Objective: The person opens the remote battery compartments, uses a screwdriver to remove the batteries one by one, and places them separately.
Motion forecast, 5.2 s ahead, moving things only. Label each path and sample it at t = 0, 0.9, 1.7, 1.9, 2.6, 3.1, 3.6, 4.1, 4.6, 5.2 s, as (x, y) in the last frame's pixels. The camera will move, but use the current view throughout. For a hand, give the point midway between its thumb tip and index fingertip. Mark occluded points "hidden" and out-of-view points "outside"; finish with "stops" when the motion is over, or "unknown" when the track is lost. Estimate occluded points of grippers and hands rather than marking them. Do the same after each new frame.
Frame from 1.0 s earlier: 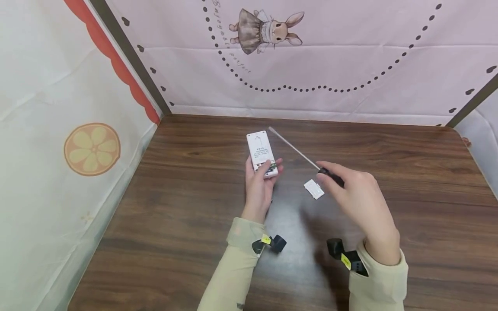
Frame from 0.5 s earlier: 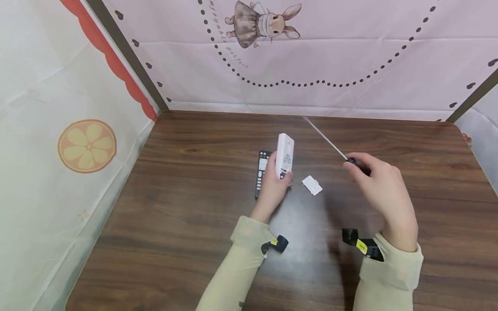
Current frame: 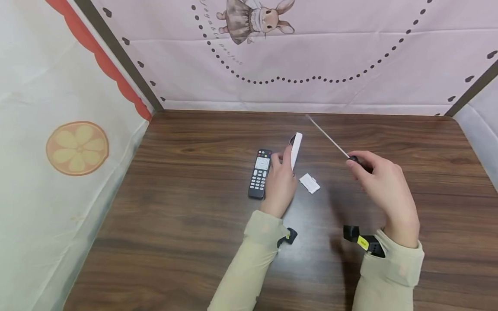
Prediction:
white remote control: (295, 152) (302, 148) (294, 145) (291, 149) (291, 159) (292, 165) stops
screwdriver with black and yellow handle: (347, 156) (352, 155) (349, 154) (350, 155) (350, 156) (353, 156) (351, 162) (345, 166) (338, 178) (338, 176)
green battery: hidden hidden (298, 183) (298, 183) (305, 184) stops
left hand: (280, 160) (281, 158) (279, 155) (275, 153) (273, 160) (272, 165) (271, 160) (261, 155) (257, 164) (250, 161)
right hand: (336, 158) (338, 159) (337, 159) (338, 159) (339, 162) (344, 161) (345, 166) (339, 171) (328, 188) (327, 186)

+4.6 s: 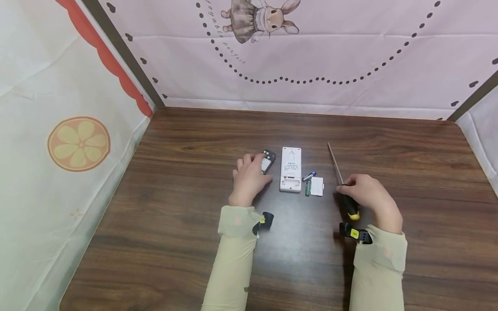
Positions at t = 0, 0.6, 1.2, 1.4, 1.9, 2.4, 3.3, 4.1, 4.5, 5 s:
black remote control: (261, 168) (258, 166) (274, 155) (287, 158) (294, 163) (293, 160) (290, 157) (287, 157) (293, 159) (295, 162)
screwdriver with black and yellow handle: (341, 181) (340, 180) (342, 166) stops
left hand: (258, 165) (251, 161) (267, 151) (278, 152) (286, 154) (286, 151) (282, 148) (280, 147) (286, 150) (291, 154)
right hand: (329, 190) (327, 188) (331, 175) (329, 169) (300, 166) (285, 165) (285, 163) (281, 165) (286, 165) (288, 166)

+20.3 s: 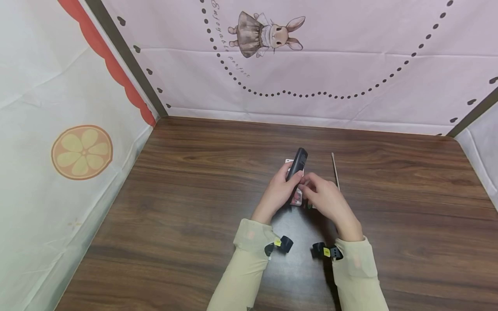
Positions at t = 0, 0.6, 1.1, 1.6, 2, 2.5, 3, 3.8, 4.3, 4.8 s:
black remote control: (294, 175) (293, 173) (294, 175) (292, 173) (290, 172) (291, 171) (294, 171) (291, 163) (283, 157) (271, 153)
screwdriver with black and yellow handle: (338, 183) (338, 183) (338, 183) (338, 183) (338, 183) (338, 183) (338, 183) (351, 197) (360, 181) (353, 200)
black battery cover: (291, 193) (292, 192) (295, 192) (305, 185) (323, 195) (327, 201) (325, 204) stops
left hand: (290, 167) (291, 166) (291, 167) (288, 166) (285, 167) (284, 166) (287, 164) (278, 156) (272, 155) (263, 152)
right hand: (290, 185) (291, 182) (292, 180) (301, 178) (316, 187) (320, 195) (318, 191) (332, 193) (343, 181) (332, 194)

